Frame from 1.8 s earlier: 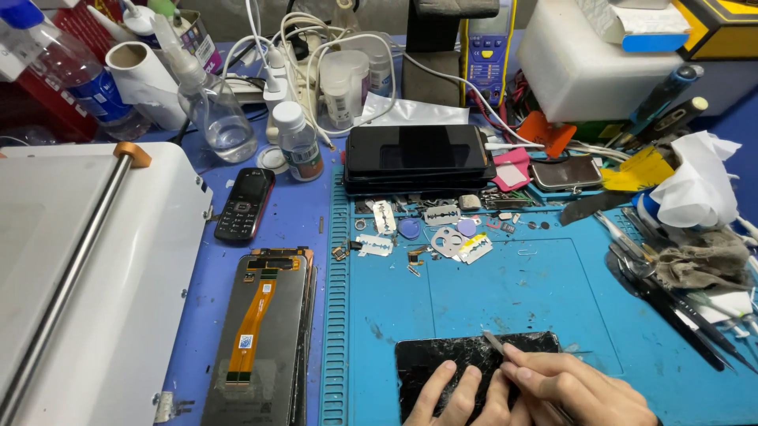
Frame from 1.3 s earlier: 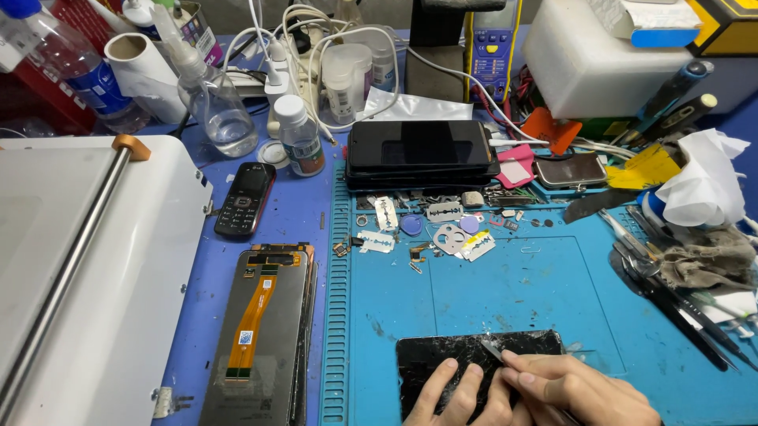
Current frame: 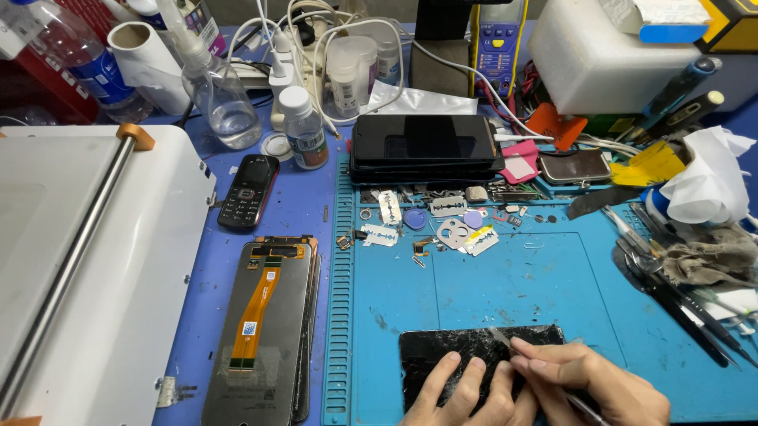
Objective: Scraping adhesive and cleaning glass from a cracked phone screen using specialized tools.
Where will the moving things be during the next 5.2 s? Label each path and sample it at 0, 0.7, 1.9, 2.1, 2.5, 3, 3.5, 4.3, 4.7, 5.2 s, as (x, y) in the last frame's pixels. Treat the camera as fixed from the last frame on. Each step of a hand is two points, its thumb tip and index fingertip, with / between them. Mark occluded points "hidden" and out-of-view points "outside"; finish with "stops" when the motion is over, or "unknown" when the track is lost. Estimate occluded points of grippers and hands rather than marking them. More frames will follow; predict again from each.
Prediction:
metal scraper blade tool: (557, 385) (547, 386) (595, 424) (581, 411) outside (579, 410) (585, 415) (570, 407) (538, 395) (534, 393)
left hand: (527, 391)/(530, 375) (520, 394)/(521, 382) (492, 401)/(501, 378) (490, 398)/(503, 377) (491, 398)/(492, 387) (486, 400)/(498, 380) (482, 400)/(492, 378) (481, 406)/(496, 382) (515, 409)/(513, 388) (520, 403)/(501, 389)
right hand: (523, 358)/(524, 378) (514, 379)/(509, 379) (539, 400)/(528, 384) (530, 388)/(533, 395) (579, 422)/(541, 398) (526, 384)/(541, 401) (534, 392)/(536, 396) (523, 377)/(534, 394) (518, 401)/(510, 403) (508, 379)/(518, 408)

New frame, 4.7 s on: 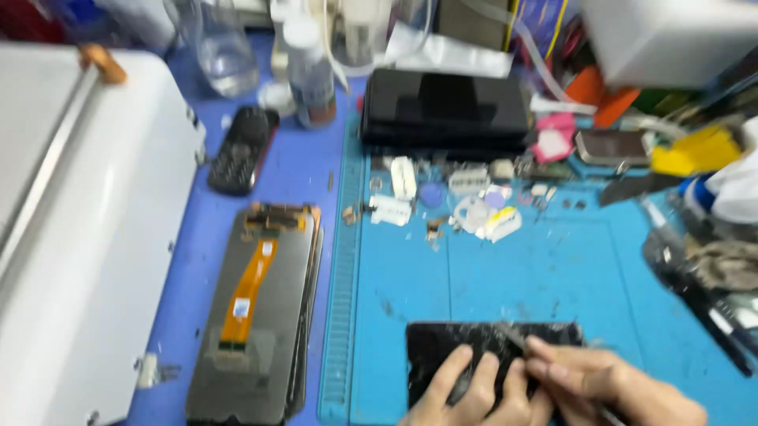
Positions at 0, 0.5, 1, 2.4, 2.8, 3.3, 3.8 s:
metal scraper blade tool: (568, 387) (570, 389) (571, 395) outside (608, 393) (603, 418) (601, 382)
left hand: (539, 396)/(542, 377) (539, 386)/(520, 369) (543, 391)/(529, 372) (520, 409)/(535, 381) (517, 411)/(534, 375) (516, 402)/(511, 379) (511, 399)/(526, 373)
right hand: (544, 389)/(535, 391) (541, 371)/(548, 402) (550, 376)/(534, 395) (570, 400)/(554, 393) (551, 354)/(565, 372) (547, 384)/(538, 379) (543, 347)/(571, 373)

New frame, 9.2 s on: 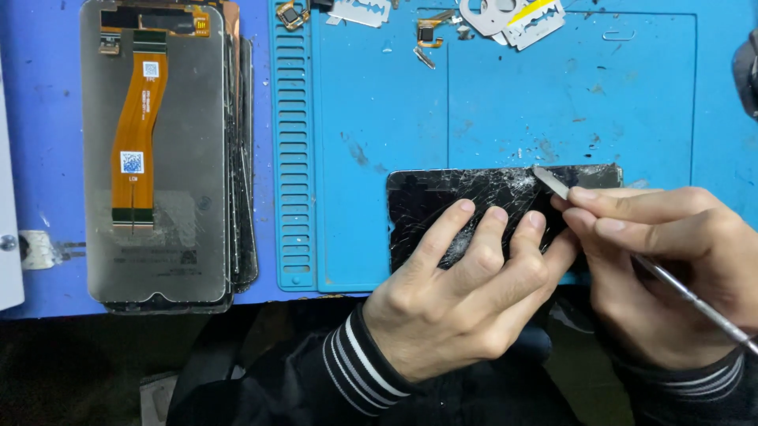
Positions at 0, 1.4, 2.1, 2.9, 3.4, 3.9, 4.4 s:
metal scraper blade tool: (649, 264) (651, 256) (653, 254) (668, 254) (638, 257) stops
right hand: (572, 209)/(589, 245) (572, 207)/(622, 237) (572, 206)/(623, 234) (582, 201)/(626, 242) (559, 206)/(594, 236) (562, 208)/(574, 245) (560, 208)/(588, 247)

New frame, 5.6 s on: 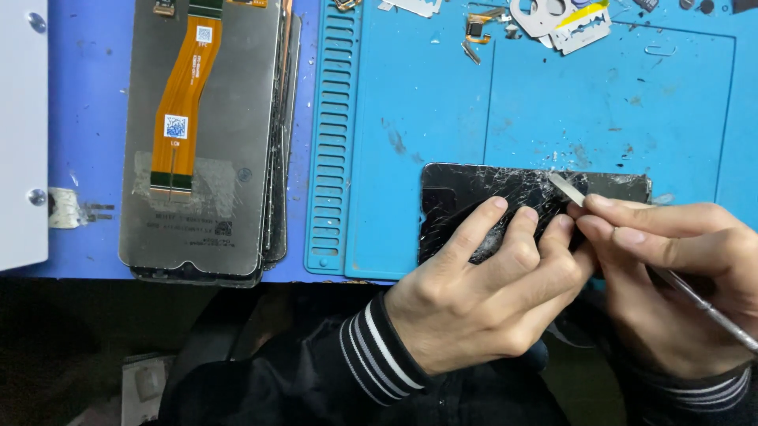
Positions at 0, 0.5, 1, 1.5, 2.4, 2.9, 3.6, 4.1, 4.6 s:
metal scraper blade tool: (666, 273) (671, 267) (655, 287) (660, 285) (658, 289) (693, 276) outside stops
left hand: (573, 268)/(579, 233) (571, 266)/(583, 233) (572, 266)/(558, 245) (577, 264)/(561, 243) (571, 268)/(560, 246) (574, 266)/(588, 238) (609, 286)/(628, 255) (601, 288)/(624, 256) (579, 277)/(605, 252)
right hand: (589, 220)/(612, 247) (602, 206)/(610, 240) (593, 241)/(576, 217) (590, 233)/(601, 246) (594, 238)/(588, 219) (629, 211)/(622, 212) outside outside outside/(751, 180)

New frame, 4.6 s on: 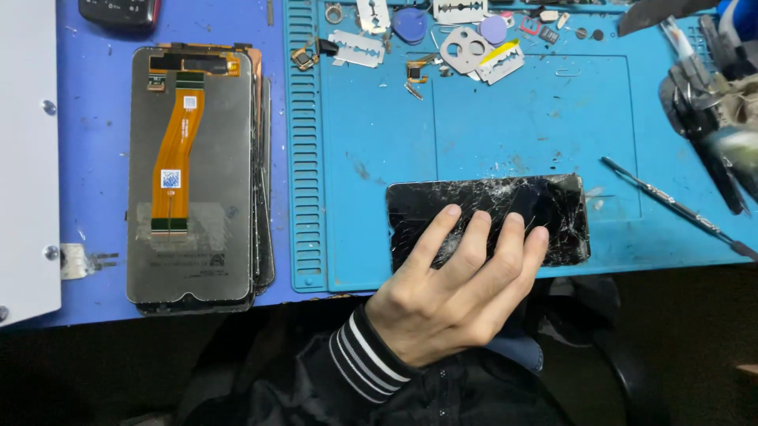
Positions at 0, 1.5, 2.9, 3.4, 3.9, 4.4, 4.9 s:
metal scraper blade tool: (678, 207) (678, 207) (678, 207) (659, 191) (646, 179) (595, 190) (601, 199)
small white cleaning brush: (739, 151) (573, 173) (649, 158) (649, 158) hidden hidden hidden
left hand: (524, 254)/(539, 231) (508, 260)/(529, 232) (538, 261)/(545, 239) (557, 323)/(508, 278) (489, 253)/(495, 231) (482, 253)/(488, 229) (483, 246)/(489, 227)
right hand: (683, 177)/(664, 167) (568, 191)/(552, 178) unknown

